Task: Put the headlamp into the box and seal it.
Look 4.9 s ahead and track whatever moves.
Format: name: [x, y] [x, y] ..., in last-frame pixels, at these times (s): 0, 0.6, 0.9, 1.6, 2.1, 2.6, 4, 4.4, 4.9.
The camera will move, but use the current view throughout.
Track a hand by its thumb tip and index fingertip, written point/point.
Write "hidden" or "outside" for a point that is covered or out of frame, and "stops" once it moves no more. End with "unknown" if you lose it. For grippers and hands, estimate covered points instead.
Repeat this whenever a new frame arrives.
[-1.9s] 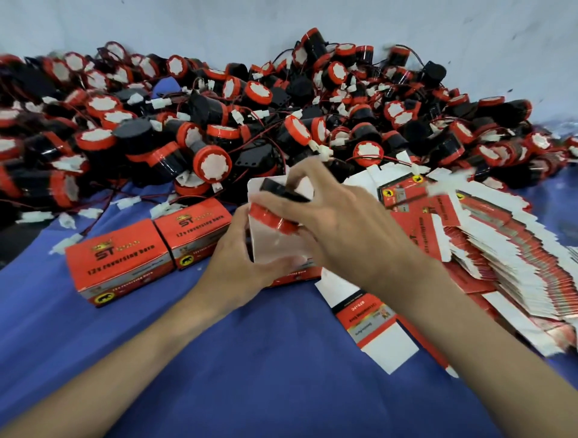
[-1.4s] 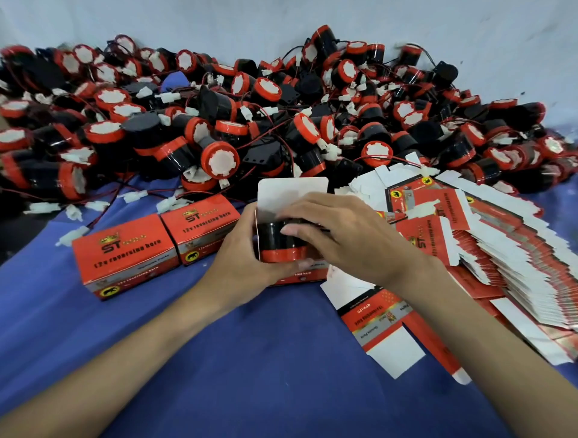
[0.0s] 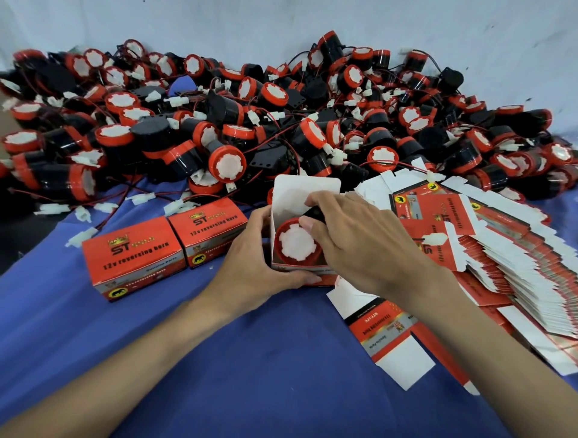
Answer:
black and red horn (headlamp): [299, 242] [294, 252] [301, 253] [308, 256] [286, 257] hidden hidden hidden hidden
red cardboard box: [303, 253] [304, 250] [307, 257] [312, 262] [304, 254] [302, 256] [310, 271] [309, 276] [310, 265]
left hand: [328, 281]/[295, 211] [328, 275]/[298, 217] [308, 256]/[298, 223] [313, 264]/[311, 227] [306, 278]/[310, 244] [317, 272]/[311, 234] [308, 248]/[316, 224] [307, 253]/[308, 243] [309, 272]/[318, 230]
right hand: [301, 213]/[304, 201] [302, 225]/[303, 233] [315, 239]/[305, 220] [327, 211]/[318, 220] [296, 245]/[286, 242] [283, 259]/[288, 267] [331, 261]/[325, 247] [329, 243]/[312, 246] [327, 267]/[323, 238]

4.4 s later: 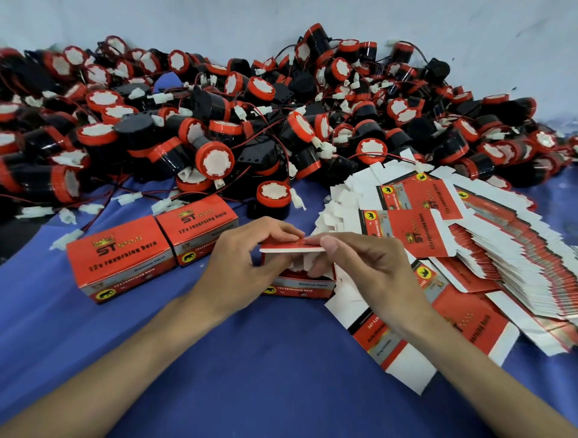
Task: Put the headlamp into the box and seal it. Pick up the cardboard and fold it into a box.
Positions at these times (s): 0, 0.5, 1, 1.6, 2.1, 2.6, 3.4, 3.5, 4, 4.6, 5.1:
red cardboard box: [298, 269] [300, 258] [300, 264] [308, 266] [304, 256] [231, 243] stops
red cardboard box: [429, 312] [429, 312] [429, 312] [429, 312] [429, 312] [398, 316] [361, 309] [356, 309] [341, 324] [313, 277] [336, 267]
left hand: [297, 247]/[298, 237] [299, 266]/[308, 224] [291, 250]/[303, 227] [295, 267]/[306, 233] [308, 275]/[304, 231] [320, 286]/[322, 272] [315, 270]/[341, 258] [313, 271]/[340, 249] [324, 311]/[343, 261] [308, 279]/[323, 279] [307, 253]/[292, 245]
right hand: [318, 235]/[301, 240] [318, 261]/[313, 232] [313, 256]/[308, 235] [312, 268]/[307, 246] [324, 266]/[316, 245] [358, 271]/[396, 244] [353, 224]/[361, 216] [358, 221]/[366, 212] [341, 231]/[350, 220] [289, 359]/[298, 218] [306, 291]/[315, 220]

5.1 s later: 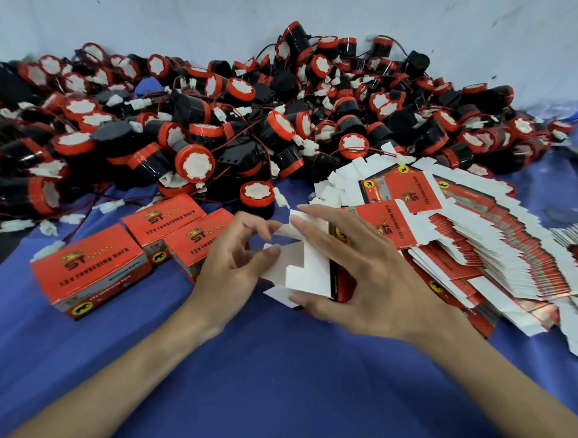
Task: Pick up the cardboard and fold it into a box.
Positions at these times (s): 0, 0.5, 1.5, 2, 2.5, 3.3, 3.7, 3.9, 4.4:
red cardboard box: [312, 262] [305, 272] [307, 279] [307, 285] [305, 286] [289, 265] [297, 275] stops
left hand: [289, 250]/[274, 243] [305, 294]/[302, 232] [300, 262]/[268, 252] [294, 264]/[291, 257] [261, 241]/[300, 207] [294, 252]/[291, 213] [309, 271]/[327, 250] [308, 275]/[328, 250] [303, 250]/[326, 244]
right hand: [287, 288]/[294, 217] [285, 309]/[292, 248] [296, 307]/[302, 274] [291, 301]/[301, 257] [292, 303]/[304, 253] [269, 307]/[293, 214] [275, 322]/[301, 217] [273, 325]/[295, 223] [269, 322]/[289, 225]

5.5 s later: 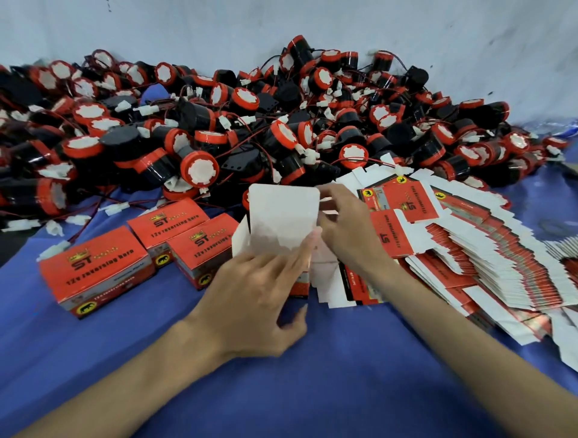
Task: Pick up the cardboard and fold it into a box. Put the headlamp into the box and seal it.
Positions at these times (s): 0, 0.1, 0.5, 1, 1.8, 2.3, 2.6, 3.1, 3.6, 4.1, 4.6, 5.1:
red cardboard box: [280, 248] [264, 243] [261, 243] [272, 239] [282, 248] [285, 255] [284, 251] [288, 249] [284, 249] [283, 246] [279, 249] [283, 256]
black and red horn (headlamp): [247, 200] [252, 197] [272, 184] [409, 171] [364, 215] [271, 233] [274, 246] [282, 249] [283, 253] hidden hidden hidden
left hand: [301, 301]/[311, 226] [303, 285]/[307, 231] [301, 276]/[305, 224] [294, 273]/[303, 222] [296, 257]/[273, 205] [295, 266]/[269, 204] [295, 260]/[272, 209] [287, 253]/[270, 207] [295, 262]/[268, 203] [291, 268]/[271, 208] [292, 271]/[266, 214] [282, 268]/[268, 214]
right hand: [314, 204]/[307, 193] [289, 198]/[281, 186] [275, 191]/[277, 183] [415, 173]/[413, 133] [362, 229]/[355, 184] [278, 244]/[258, 203] [288, 249]/[276, 235] [346, 247]/[330, 241] [279, 222]/[273, 212] [268, 249]/[272, 243] [266, 247]/[257, 233] [264, 250]/[270, 253]

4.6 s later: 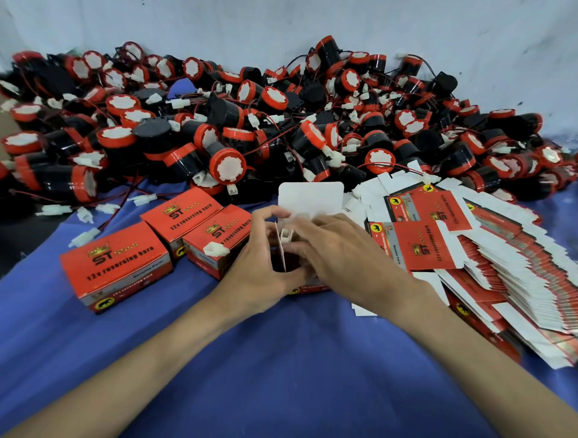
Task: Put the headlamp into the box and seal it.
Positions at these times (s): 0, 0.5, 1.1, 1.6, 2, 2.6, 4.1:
red cardboard box: [307, 251] [311, 258] [313, 259] [320, 263] [324, 265] [322, 270] [250, 267]
red cardboard box: [405, 248] [405, 248] [405, 248] [405, 248] [405, 248] [405, 248] [395, 268]
left hand: [318, 274]/[296, 215] [308, 270]/[298, 215] [303, 236]/[297, 214] [315, 252]/[311, 228] [324, 268]/[320, 237] [314, 271]/[322, 242] [288, 281]/[284, 268]
right hand: [293, 248]/[283, 233] [292, 251]/[297, 254] [322, 239]/[314, 237] [345, 243]/[357, 223] [338, 262]/[324, 237] [328, 266]/[326, 248] [376, 237]/[395, 216]

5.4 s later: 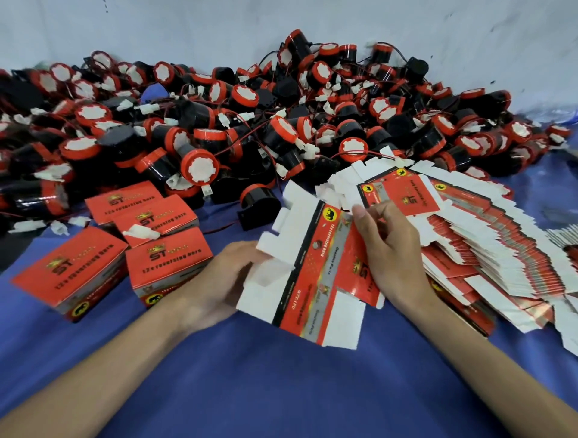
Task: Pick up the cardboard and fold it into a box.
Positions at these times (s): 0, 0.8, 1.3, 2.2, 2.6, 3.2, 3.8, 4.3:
red cardboard box: [314, 269] [317, 288] [301, 285] [305, 248] [299, 267] [302, 281] stops
left hand: [284, 259]/[298, 261] [292, 306]/[314, 269] [278, 289]/[304, 270] [260, 233]/[257, 207] [301, 283]/[306, 235] [292, 268]/[298, 216] [293, 254]/[270, 265] [282, 256]/[294, 246]
right hand: [356, 207]/[360, 227] [361, 207]/[372, 232] [309, 245]/[311, 212] [294, 285]/[310, 198] [295, 306]/[283, 226] [293, 297]/[310, 281] [288, 289]/[296, 258] [287, 293]/[291, 235]

